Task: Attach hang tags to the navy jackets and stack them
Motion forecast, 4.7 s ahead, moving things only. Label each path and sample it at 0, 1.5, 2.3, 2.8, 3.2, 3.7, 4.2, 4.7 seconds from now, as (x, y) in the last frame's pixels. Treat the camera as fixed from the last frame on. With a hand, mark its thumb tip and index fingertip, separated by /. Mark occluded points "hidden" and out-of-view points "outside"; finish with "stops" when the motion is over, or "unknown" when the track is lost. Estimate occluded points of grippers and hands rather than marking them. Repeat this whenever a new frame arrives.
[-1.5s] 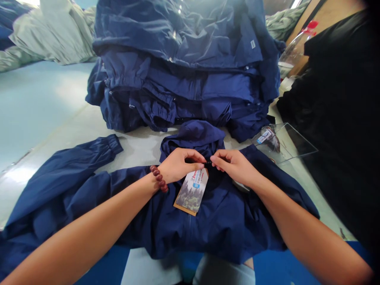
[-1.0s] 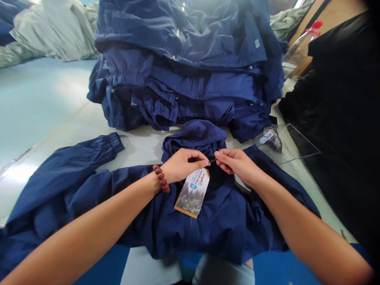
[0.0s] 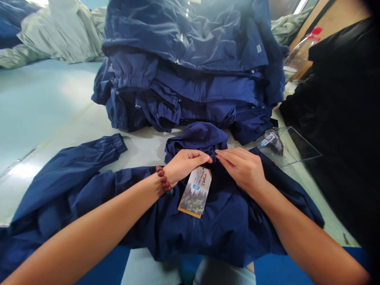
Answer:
left hand: (212, 157)/(212, 163) (210, 164)/(209, 171) (209, 166)/(211, 168) (212, 164)/(212, 166) (211, 163)/(210, 165) (213, 161)/(212, 160) stops
right hand: (221, 158)/(214, 153) (213, 166)/(213, 170) (214, 166)/(214, 171) (217, 155)/(216, 161) (215, 163)/(213, 163) (212, 163)/(208, 166) (213, 162)/(213, 168) (213, 165)/(210, 165)

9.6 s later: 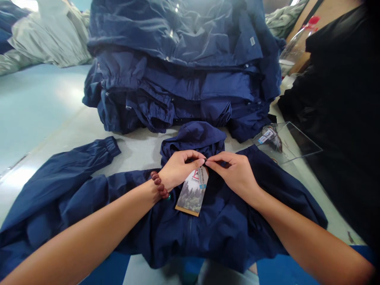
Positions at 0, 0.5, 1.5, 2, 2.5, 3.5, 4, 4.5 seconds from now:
navy hooded jacket: (199, 218) (199, 218) (199, 218) (181, 227) (161, 255) hidden hidden (155, 35)
forest-print hang tag: (192, 191) (192, 192) (187, 192) (185, 186) (177, 194) (142, 157) hidden outside
left hand: (207, 160)/(205, 161) (208, 165)/(207, 161) (197, 162)/(204, 159) (158, 168)/(147, 167) (130, 172)/(146, 159) unknown
right hand: (208, 163)/(207, 163) (212, 161)/(210, 162) (209, 161)/(210, 164) (220, 170)/(231, 171) (225, 184)/(217, 167) (201, 143)/(189, 146) unknown

